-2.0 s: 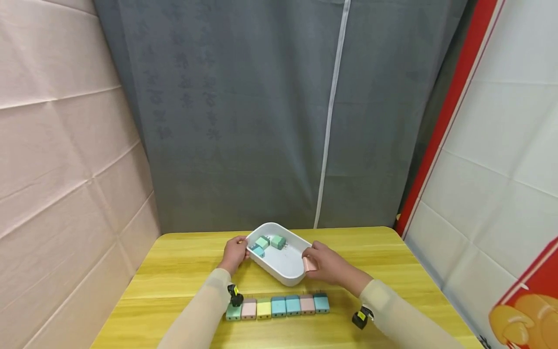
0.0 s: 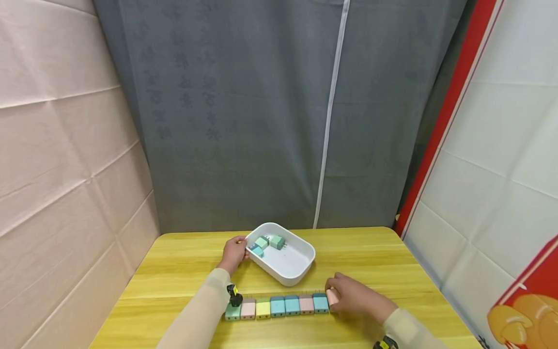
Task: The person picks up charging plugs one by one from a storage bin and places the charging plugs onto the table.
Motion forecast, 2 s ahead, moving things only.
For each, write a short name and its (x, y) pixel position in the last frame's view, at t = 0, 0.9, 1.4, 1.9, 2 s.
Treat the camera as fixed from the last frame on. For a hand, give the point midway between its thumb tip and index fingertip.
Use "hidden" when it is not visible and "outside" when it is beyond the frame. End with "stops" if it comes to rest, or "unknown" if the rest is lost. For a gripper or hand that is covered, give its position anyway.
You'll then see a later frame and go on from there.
right hand: (329, 305) (328, 309) (326, 303) (313, 272) (304, 268)

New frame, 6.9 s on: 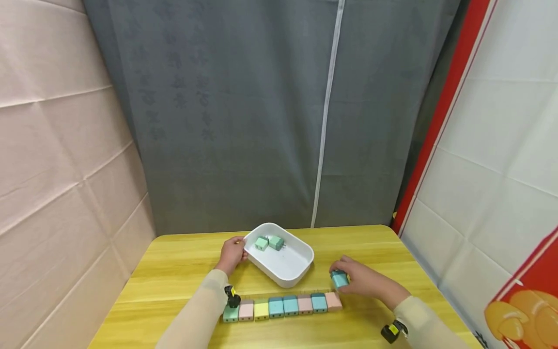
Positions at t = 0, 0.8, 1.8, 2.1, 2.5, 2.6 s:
blue charging plug: (340, 280) (345, 294) (345, 300) stops
right hand: (333, 286) (342, 301) (340, 307) (335, 293) (314, 259) (302, 252)

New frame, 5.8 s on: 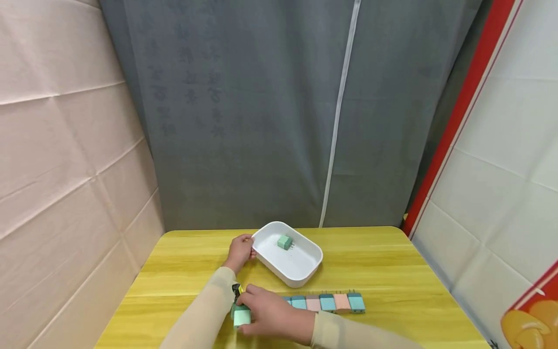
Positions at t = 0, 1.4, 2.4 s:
green charging plug: (242, 317) (237, 335) (237, 336)
right hand: (236, 323) (233, 342) (283, 252)

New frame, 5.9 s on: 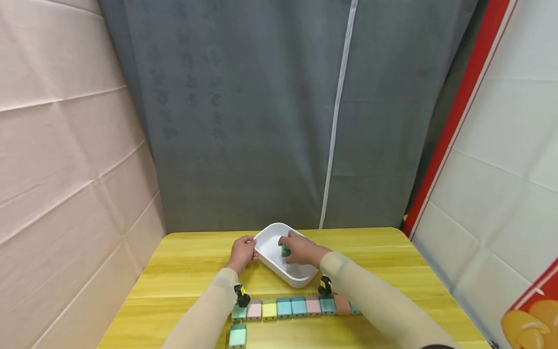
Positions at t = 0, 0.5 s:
green charging plug: (285, 250) (275, 259)
right hand: (281, 257) (272, 265)

